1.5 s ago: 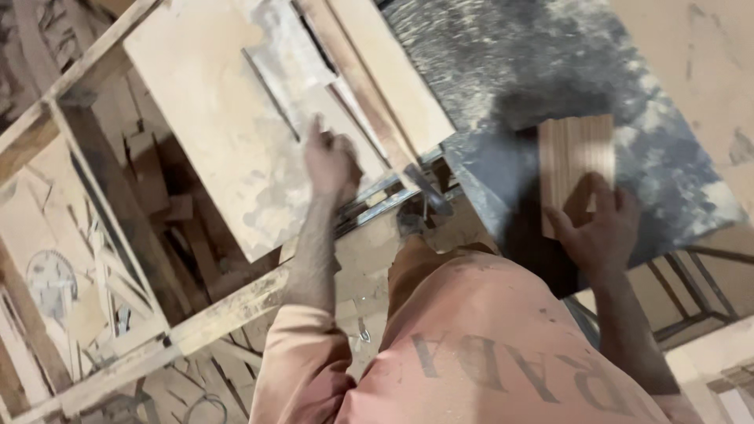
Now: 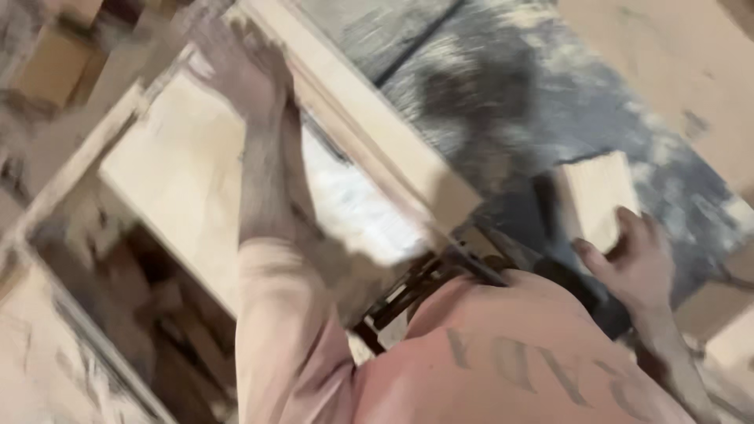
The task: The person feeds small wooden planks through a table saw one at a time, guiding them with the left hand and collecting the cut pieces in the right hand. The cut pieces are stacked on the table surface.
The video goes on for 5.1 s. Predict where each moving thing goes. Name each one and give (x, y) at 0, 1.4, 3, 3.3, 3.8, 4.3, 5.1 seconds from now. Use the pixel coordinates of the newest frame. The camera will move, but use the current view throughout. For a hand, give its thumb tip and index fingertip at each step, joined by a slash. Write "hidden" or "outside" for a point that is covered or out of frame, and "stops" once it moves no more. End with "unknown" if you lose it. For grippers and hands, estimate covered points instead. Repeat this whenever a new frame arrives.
bundle of small wooden planks: (598, 203) (611, 210) (606, 201) (591, 222) (602, 239) (619, 217) (591, 215)
small wooden plank: hidden (379, 198) hidden (252, 60) (252, 60) hidden hidden
small wooden plank: hidden hidden hidden hidden hidden (370, 211) (343, 157)
left hand: (265, 29)/outside (375, 203)/(352, 182) (256, 19)/outside (495, 146)/(486, 107) (570, 236)/(564, 224) (357, 192)/(320, 180) (369, 165)/(344, 145)
right hand: (579, 245)/(620, 213) (584, 247)/(620, 220) (575, 251)/(609, 213) (605, 253)/(621, 217) (626, 285)/(586, 241) (609, 260)/(610, 232) (589, 264)/(641, 224)

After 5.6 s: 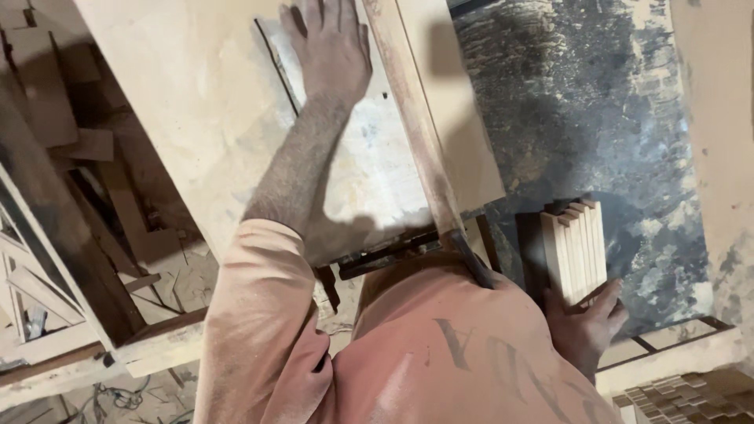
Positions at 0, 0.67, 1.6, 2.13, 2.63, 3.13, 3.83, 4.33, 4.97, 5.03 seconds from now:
bundle of small wooden planks: (575, 252) (571, 257) (572, 255) (571, 252) (572, 256) (568, 232) (579, 240) (558, 240) (561, 248) (561, 248)
small wooden plank: (362, 30) outside hidden hidden hidden hidden hidden hidden hidden hidden
small wooden plank: hidden hidden (397, 152) (371, 89) hidden hidden hidden hidden hidden hidden
small wooden plank: hidden hidden hidden hidden hidden hidden (473, 187) (394, 145) (374, 94) (373, 84)
left hand: (362, 22)/outside (495, 76)/(492, 14) (403, 166)/(383, 138) (389, 115)/(367, 80) (362, 31)/outside outside (466, 199)/(473, 201) (395, 153)/(374, 131) (391, 117)/(376, 84) (388, 104)/(373, 71)
right hand: (547, 294)/(620, 283) (558, 304)/(552, 282) (554, 303)/(604, 282) (554, 298)/(599, 287) (554, 301)/(612, 291) (550, 273)/(580, 257) (564, 303)/(569, 267) (541, 286)/(588, 267) stops

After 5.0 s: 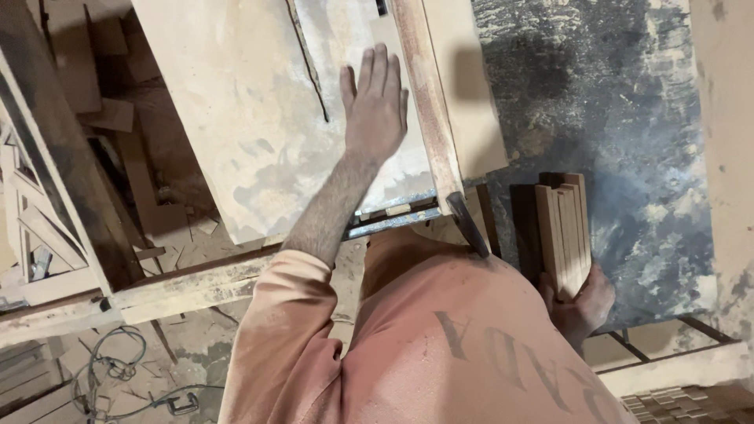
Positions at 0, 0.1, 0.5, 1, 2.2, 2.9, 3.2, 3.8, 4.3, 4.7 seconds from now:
bundle of small wooden planks: (564, 236) (564, 235) (565, 236) (568, 212) (565, 235) (563, 244) (564, 245) (566, 229) (561, 193) (592, 227)
small wooden plank: hidden hidden hidden hidden (410, 126) (388, 48) (380, 14) outside outside outside
left hand: (402, 90)/(389, 56) (400, 77)/(387, 42) (382, 7)/outside unknown
right hand: (546, 276)/(591, 259) (546, 275)/(592, 258) (546, 274)/(595, 263) (552, 258)/(577, 244) (541, 277)/(588, 264) (540, 281)/(588, 270) (544, 279)/(591, 270) (554, 258)/(584, 251) (549, 250)/(532, 230) (566, 266)/(583, 258)

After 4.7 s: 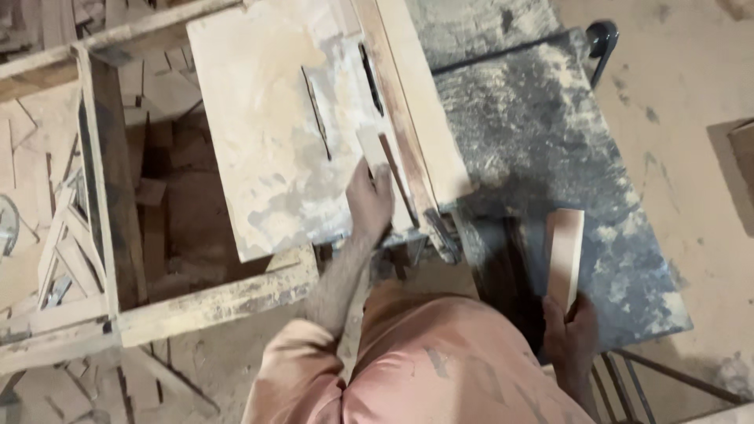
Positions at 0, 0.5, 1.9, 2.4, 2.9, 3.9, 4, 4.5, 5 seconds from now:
bundle of small wooden planks: (563, 261) (552, 276) (563, 272) (554, 255) (585, 260) (598, 259) (600, 260) (610, 260) (606, 252)
small wooden plank: (384, 177) (388, 182) hidden (355, 22) hidden hidden hidden hidden hidden
small wooden plank: hidden hidden hidden (506, 275) (510, 248) (392, 181) (388, 169) (374, 110) hidden
left hand: (388, 168)/(381, 157) (397, 185)/(385, 159) unknown
right hand: (546, 300)/(562, 293) (550, 311)/(572, 306) (552, 310)/(579, 293) (546, 294)/(574, 282) (580, 298)/(604, 285) (586, 294)/(613, 287) (587, 295)/(614, 287) (592, 293)/(627, 288) (590, 285)/(620, 276)

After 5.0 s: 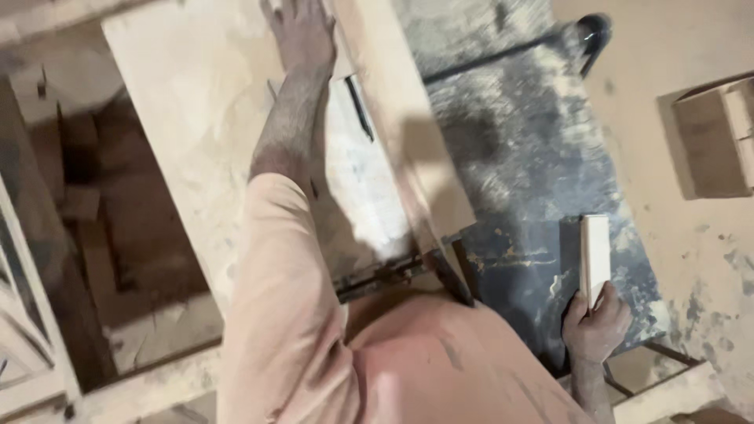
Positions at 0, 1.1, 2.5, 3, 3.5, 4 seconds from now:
bundle of small wooden planks: (595, 259) (523, 269) (535, 302) (541, 296) (480, 280) (533, 283)
small wooden plank: hidden (385, 199) (342, 76) hidden hidden hidden
small wooden plank: hidden hidden hidden hidden (407, 227) (383, 186)
right hand: (580, 291)/(609, 283) (528, 305)/(537, 287) (533, 342)/(554, 326) (535, 335)/(547, 318) (497, 302)/(491, 274) (533, 326)/(545, 314)

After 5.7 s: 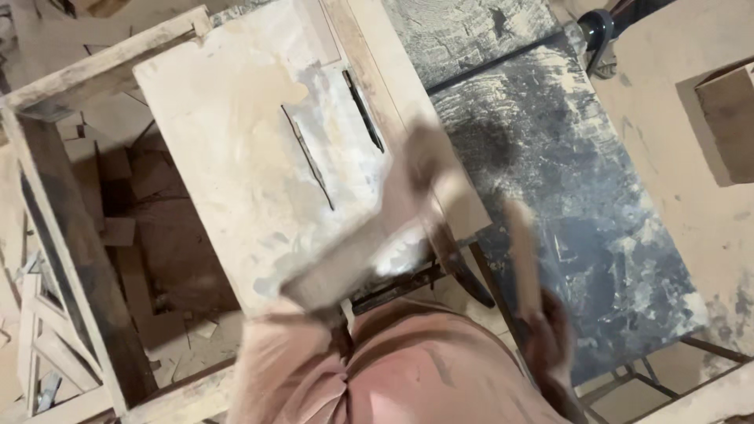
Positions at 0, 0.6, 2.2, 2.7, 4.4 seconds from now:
bundle of small wooden planks: (524, 259) (538, 259) (518, 243) (405, 222) hidden
small wooden plank: (445, 194) (400, 194) hidden hidden hidden
left hand: (425, 129)/(414, 94) (403, 209)/(388, 192) (344, 103)/(329, 73) (405, 230)/(392, 204) (409, 45)/(401, 3)
right hand: (535, 313)/(535, 288) (545, 296)/(550, 279) (526, 293)/(535, 278) (430, 282)/(438, 250) (551, 355)/(575, 359)

